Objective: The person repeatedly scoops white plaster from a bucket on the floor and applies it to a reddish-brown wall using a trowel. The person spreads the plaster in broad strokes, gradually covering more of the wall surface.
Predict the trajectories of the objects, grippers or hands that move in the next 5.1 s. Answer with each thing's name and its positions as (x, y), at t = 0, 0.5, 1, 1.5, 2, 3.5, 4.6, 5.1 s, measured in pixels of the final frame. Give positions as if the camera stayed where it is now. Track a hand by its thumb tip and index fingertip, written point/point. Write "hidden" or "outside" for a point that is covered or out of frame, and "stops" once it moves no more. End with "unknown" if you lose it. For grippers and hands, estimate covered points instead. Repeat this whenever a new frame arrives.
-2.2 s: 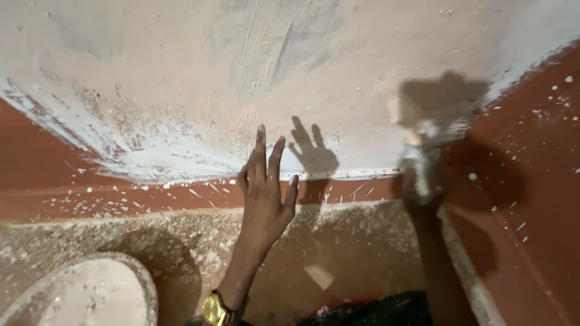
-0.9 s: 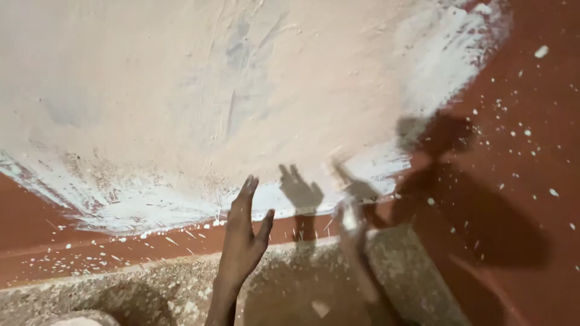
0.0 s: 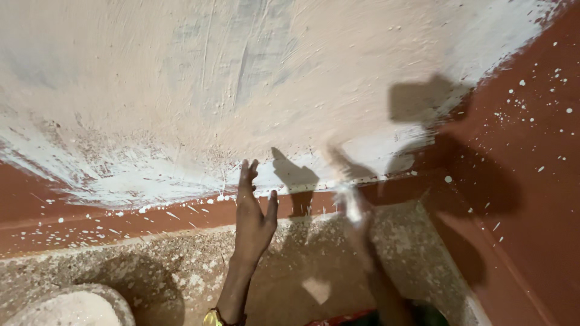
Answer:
paint brush with pale handle: (344, 183) (424, 146) (280, 192) (430, 126) (334, 161) (302, 203) (409, 171) (311, 200)
left hand: (273, 193)/(245, 161) (264, 190)/(243, 162) (246, 181)/(212, 160) (253, 181)/(224, 158) (245, 180)/(226, 160) (269, 188)/(264, 168) (275, 194)/(279, 180) (267, 194)/(271, 180)
right hand: (332, 213)/(351, 193) (412, 183)/(440, 169) (297, 212)/(307, 190) (405, 151)/(440, 143) (339, 181)/(355, 162) (321, 221)/(328, 203) (402, 192)/(418, 181) (331, 220)/(335, 205)

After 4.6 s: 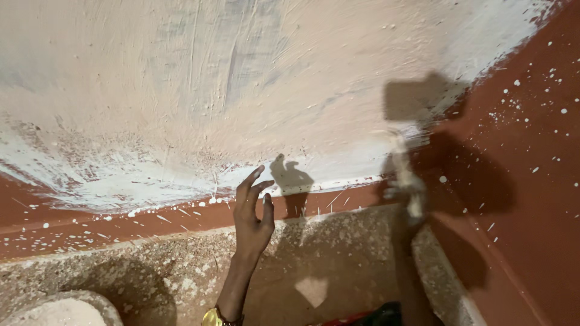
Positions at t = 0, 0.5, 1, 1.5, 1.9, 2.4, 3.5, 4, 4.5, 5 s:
paint brush with pale handle: (403, 172) (306, 202) (432, 169) (362, 180) (382, 178) (418, 159) (313, 193) (431, 166) (345, 184) (322, 190)
left hand: (268, 197)/(272, 182) (260, 197)/(263, 182) (279, 200)/(284, 186) (264, 196)/(254, 170) (263, 199)/(253, 165) (263, 195)/(256, 169) (264, 197)/(256, 168) (268, 197)/(261, 168) (263, 196)/(253, 168) (267, 197)/(257, 170)
right hand: (397, 193)/(413, 182) (325, 221)/(330, 206) (410, 193)/(426, 184) (357, 202)/(363, 189) (374, 199)/(381, 186) (404, 188)/(412, 177) (338, 213)/(333, 199) (407, 196)/(411, 180) (353, 205)/(350, 190) (337, 214)/(332, 199)

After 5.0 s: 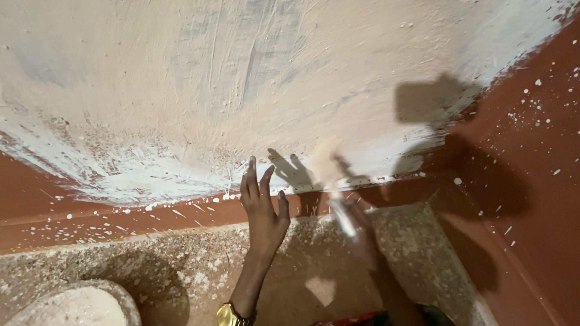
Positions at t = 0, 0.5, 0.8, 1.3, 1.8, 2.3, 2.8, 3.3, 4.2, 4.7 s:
paint brush with pale handle: (333, 189) (443, 169) (330, 190) (440, 164) (330, 191) (384, 166) (424, 155) (309, 194) (307, 197) (396, 172)
left hand: (280, 194)/(271, 167) (282, 195)/(274, 168) (281, 195)/(272, 168) (281, 195)/(271, 169) (274, 193)/(262, 167) (270, 190)/(259, 164) (275, 192)/(262, 167) (271, 192)/(257, 167) (265, 190)/(253, 167) (271, 190)/(266, 171)
right hand: (349, 214)/(344, 199) (417, 193)/(425, 184) (344, 213)/(345, 199) (409, 195)/(416, 179) (346, 219)/(340, 200) (381, 187)/(383, 170) (409, 187)/(417, 174) (327, 217)/(325, 203) (317, 219)/(314, 207) (395, 187)/(395, 178)

